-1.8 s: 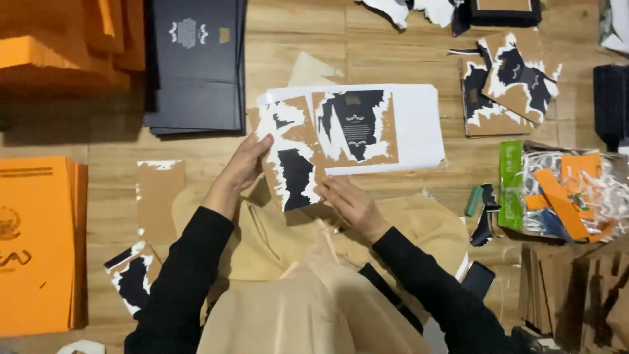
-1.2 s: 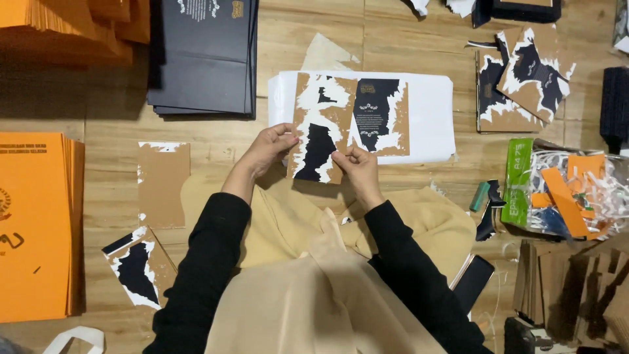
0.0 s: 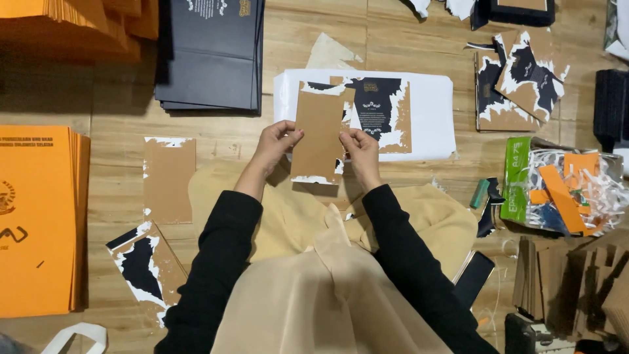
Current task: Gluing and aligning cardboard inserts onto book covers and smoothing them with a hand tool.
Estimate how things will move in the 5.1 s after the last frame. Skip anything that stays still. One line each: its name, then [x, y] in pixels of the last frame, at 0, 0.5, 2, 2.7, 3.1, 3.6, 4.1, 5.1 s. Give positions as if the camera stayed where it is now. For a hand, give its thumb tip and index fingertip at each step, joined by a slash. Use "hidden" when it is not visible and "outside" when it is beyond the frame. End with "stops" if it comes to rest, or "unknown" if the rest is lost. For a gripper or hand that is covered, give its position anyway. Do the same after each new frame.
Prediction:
narrow brown cardboard panel with torn paper: [320, 134] [309, 134] [308, 111] stops
left hand: [303, 132]/[302, 129] [289, 130]/[285, 124] [291, 113]/[285, 105] [290, 114]/[285, 107] [289, 113]/[286, 108] [288, 113]/[286, 108] [280, 149]/[284, 100] [284, 154]/[286, 106]
right hand: [342, 134]/[341, 135] [329, 130]/[335, 127] [324, 112]/[330, 105] [324, 110]/[330, 103] [325, 109]/[329, 103] [325, 109]/[330, 102] [331, 128]/[333, 105] [328, 150]/[330, 120]

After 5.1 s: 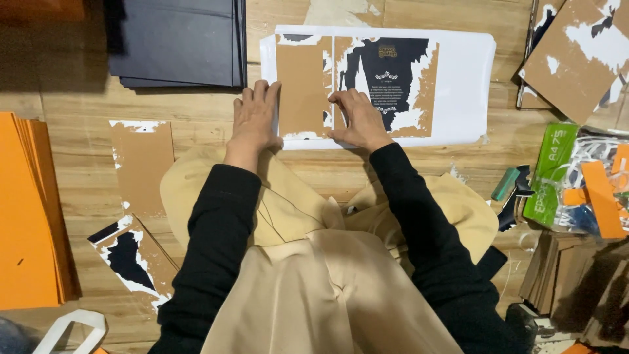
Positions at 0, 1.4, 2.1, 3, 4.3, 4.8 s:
wide cardboard panel with hourglass-shaped navy print: hidden hidden hidden hidden [615, 74] outside
wide brown cardboard panel with white patch: [580, 61] [580, 61] [580, 61] [580, 61] [580, 61] outside
left hand: [276, 145]/[277, 85] [279, 136]/[275, 79] [279, 136]/[275, 79] [298, 121]/[298, 79] [410, 92]/[410, 83] [408, 88]/[408, 77]
right hand: [330, 138]/[332, 102] [329, 139]/[331, 88] [331, 139]/[331, 87] [410, 111]/[431, 82] [624, 73]/[618, 81] outside

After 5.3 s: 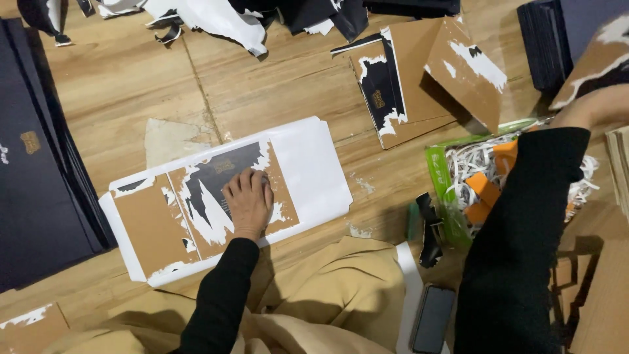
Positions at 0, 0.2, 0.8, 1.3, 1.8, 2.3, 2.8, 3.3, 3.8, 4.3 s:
wide cardboard panel with hourglass-shaped navy print: [598, 54] [585, 24] [476, 36] [431, 43] [455, 12] [428, 30] [403, 82] stops
wide brown cardboard panel with white patch: [466, 74] [466, 74] [466, 74] [466, 74] [516, 36] [481, 82] [462, 93] stops
stack of torn cardboard panels: [401, 86] [401, 86] [401, 86] [399, 86] [418, 48] [404, 81] [393, 96] stops
left hand: [265, 184]/[261, 177] [265, 180]/[262, 172] [271, 180]/[266, 173] [271, 181]/[266, 173] [271, 180]/[266, 174] [271, 181]/[265, 174] [265, 197]/[261, 183] [179, 259]/[186, 255] outside outside
right hand: [572, 150]/[565, 126] [623, 103]/[628, 68] [493, 75]/[488, 63] [435, 111]/[432, 120] [445, 42]/[467, 43] [437, 79]/[455, 90] [330, 165]/[336, 158] [294, 244]/[297, 240] [300, 253]/[315, 254] [295, 245]/[306, 240]

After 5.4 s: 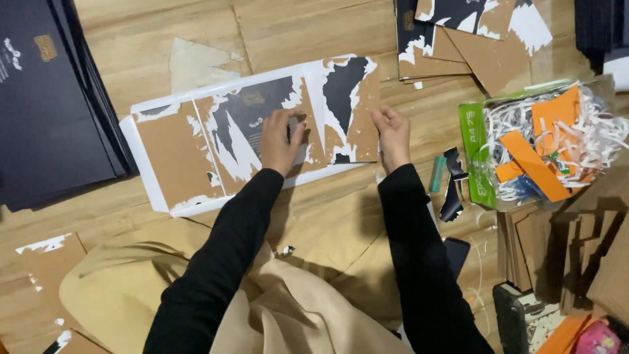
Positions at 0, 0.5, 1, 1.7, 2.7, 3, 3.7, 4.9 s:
narrow brown cardboard panel with torn paper: [351, 110] [333, 110] [343, 125] [341, 112] stops
left hand: [301, 124]/[299, 113] [316, 114]/[324, 107] [325, 133]/[321, 117] [329, 140]/[314, 99] stops
right hand: [372, 110]/[372, 107] [359, 123]/[354, 116] [364, 122]/[369, 108] [360, 106]/[368, 93] [357, 111]/[364, 100] [357, 110]/[363, 99] [369, 130]/[369, 115] [368, 130]/[369, 115]

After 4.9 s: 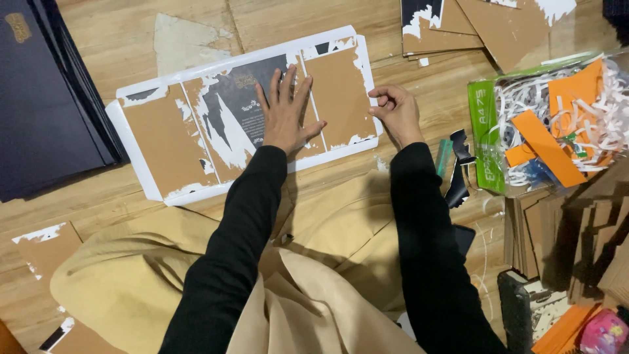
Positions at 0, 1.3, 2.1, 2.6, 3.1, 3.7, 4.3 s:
small green smoothing tool: [443, 158] [443, 158] [443, 158] [443, 158] [443, 158] [443, 158] [413, 129]
left hand: [324, 123]/[310, 76] [311, 161]/[300, 104] [258, 170]/[259, 159] [257, 171]/[256, 161] [259, 171]/[252, 160] [310, 145]/[299, 138] [310, 144]/[300, 138]
right hand: [369, 112]/[370, 95] [371, 109]/[375, 93] [281, 179]/[277, 169] [282, 170]/[275, 161] [300, 164]/[301, 142] [347, 134]/[353, 119] [405, 132]/[417, 128]

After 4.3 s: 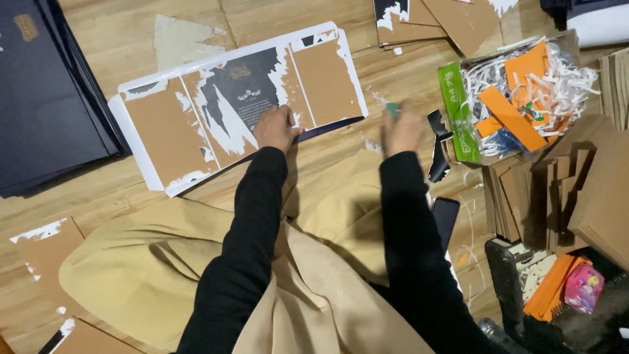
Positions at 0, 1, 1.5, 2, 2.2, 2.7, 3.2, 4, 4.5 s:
narrow brown cardboard panel with torn paper: [169, 135] [169, 135] [169, 135] [169, 135] [169, 135] [169, 135] [169, 135] [174, 139] [189, 127]
narrow brown cardboard panel with torn paper: [325, 78] [325, 78] [325, 78] [325, 78] [325, 78] [325, 78] [325, 78] [329, 76] [313, 31]
white-backed navy book cover sheet: [243, 106] [245, 107] [248, 108] [249, 110] [246, 111] [246, 113] [246, 110] [247, 108] [249, 82]
wide cardboard panel with torn navy print and white streaks: [248, 105] [248, 105] [248, 105] [248, 105] [248, 105] [248, 105] [248, 105] [251, 105] [249, 80]
small green smoothing tool: [393, 111] [314, 135] [340, 118] [277, 146] [335, 121] [365, 110] [305, 126] [299, 151] [309, 104]
left hand: [301, 131]/[291, 125] [297, 131]/[289, 125] [252, 162]/[228, 146] [245, 157]/[229, 144] [244, 157]/[229, 146] [244, 158]/[229, 148] [243, 158]/[229, 147] [246, 158]/[230, 147] [231, 164]/[215, 153]
right hand: [386, 116]/[396, 112] [313, 135]/[321, 130] [337, 120]/[347, 116] [280, 151]/[283, 142] [328, 126]/[335, 119] [360, 112]/[369, 106] [305, 134]/[313, 127] [293, 156]/[301, 151] [306, 110]/[314, 105]

